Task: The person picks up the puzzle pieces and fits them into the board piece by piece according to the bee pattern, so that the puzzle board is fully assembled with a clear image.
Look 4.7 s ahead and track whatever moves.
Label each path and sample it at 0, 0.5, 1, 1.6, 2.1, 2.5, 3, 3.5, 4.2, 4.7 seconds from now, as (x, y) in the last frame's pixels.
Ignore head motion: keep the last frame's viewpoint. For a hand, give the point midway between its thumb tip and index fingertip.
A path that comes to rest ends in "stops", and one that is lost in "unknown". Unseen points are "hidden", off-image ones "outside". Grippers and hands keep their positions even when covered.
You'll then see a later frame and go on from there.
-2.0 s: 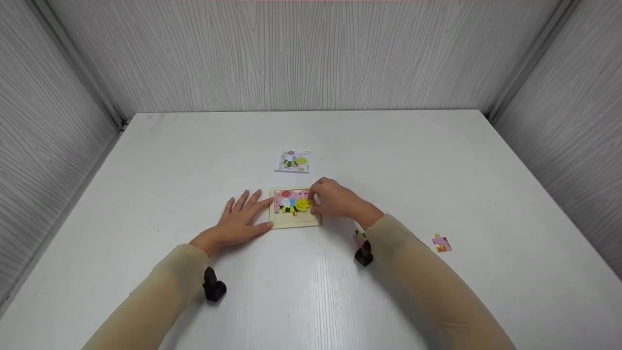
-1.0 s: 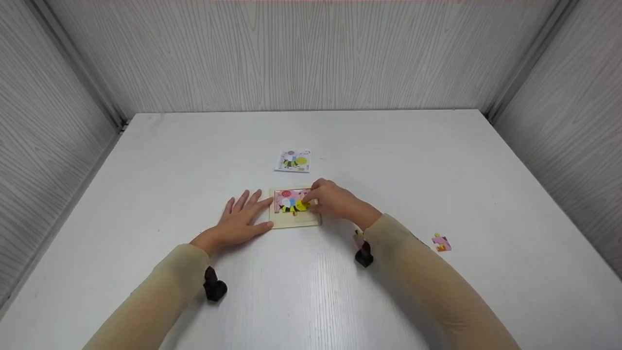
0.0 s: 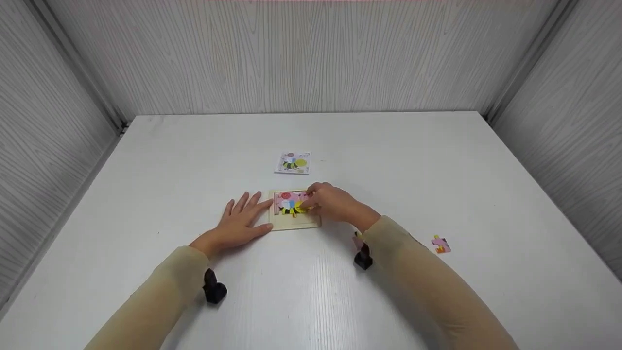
pink corner puzzle piece with bee tail stripes: (358, 239) (358, 239) (358, 239) (358, 239) (358, 239) (358, 239) (360, 240) (356, 239) (339, 232) (319, 226)
right hand: (301, 209) (301, 207) (310, 205) (322, 206) (340, 214) (354, 225) (361, 236) (359, 236) (339, 230) (319, 225)

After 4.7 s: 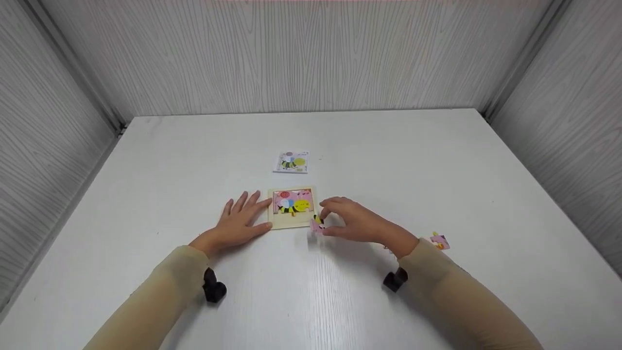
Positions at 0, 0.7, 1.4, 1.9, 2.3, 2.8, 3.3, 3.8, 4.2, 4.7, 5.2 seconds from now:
pink corner puzzle piece with bee tail stripes: (318, 225) (297, 221) (285, 218) (280, 219) stops
right hand: (318, 224) (297, 221) (285, 215) (282, 216) stops

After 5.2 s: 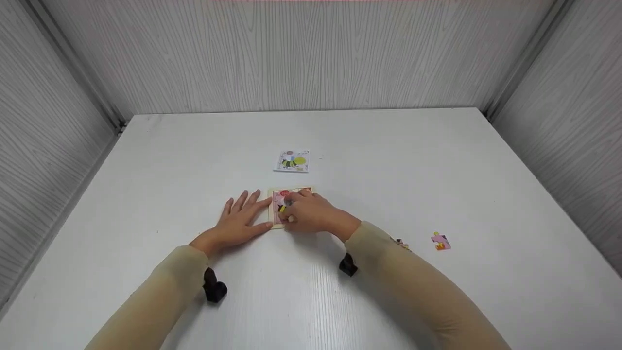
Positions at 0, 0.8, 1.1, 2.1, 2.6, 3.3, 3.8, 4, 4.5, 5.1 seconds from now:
pink edge puzzle piece with bee belly and legs: (399, 243) (399, 243) (399, 243) (399, 243) (399, 243) (399, 243) (399, 243) (397, 246) (397, 247) (381, 240)
right hand: (279, 218) (276, 211) (279, 213) (316, 209) (340, 209) (378, 218) (393, 234) (394, 240) (397, 244) (385, 237)

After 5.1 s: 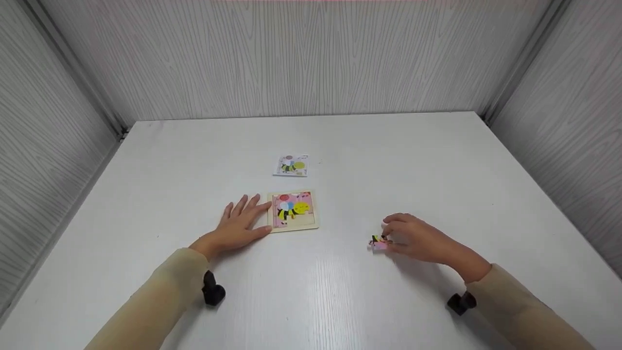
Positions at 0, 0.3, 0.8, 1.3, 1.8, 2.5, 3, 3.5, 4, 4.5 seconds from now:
pink edge puzzle piece with bee belly and legs: (379, 243) (371, 236) (352, 231) (326, 228) (306, 224) (295, 220) stops
right hand: (383, 240) (373, 234) (354, 228) (329, 225) (308, 221) (296, 217) (294, 217) stops

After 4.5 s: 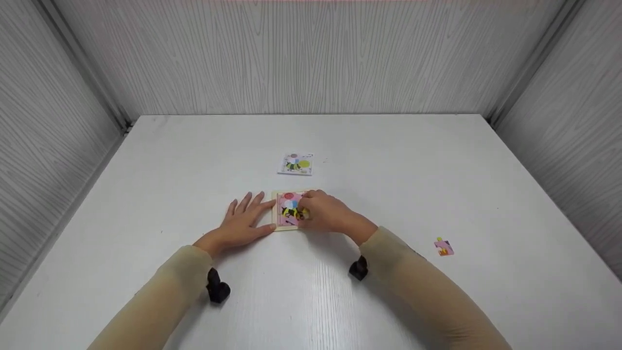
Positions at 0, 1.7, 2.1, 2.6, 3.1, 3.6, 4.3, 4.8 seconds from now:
right hand: (294, 215) (293, 217) (292, 219) (291, 219) (292, 224) (295, 219) (317, 217) (333, 215)

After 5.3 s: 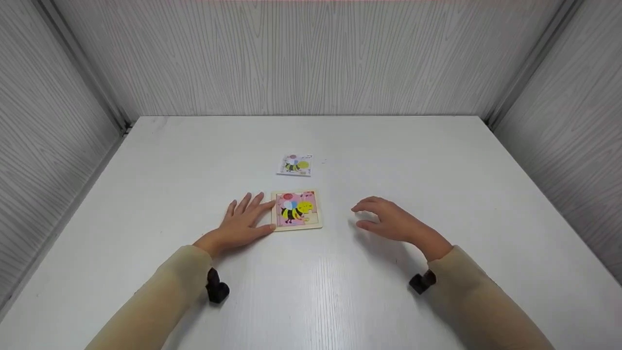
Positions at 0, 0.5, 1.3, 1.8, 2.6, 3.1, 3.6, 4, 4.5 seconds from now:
pink puzzle piece with orange patch: (442, 247) (442, 247) (442, 247) (442, 247) (442, 247) (433, 241) (419, 232) (405, 232) (384, 224)
right hand: (351, 214) (376, 217) (426, 224) (441, 240) (444, 247) (436, 240) (420, 232) (405, 230) (386, 224)

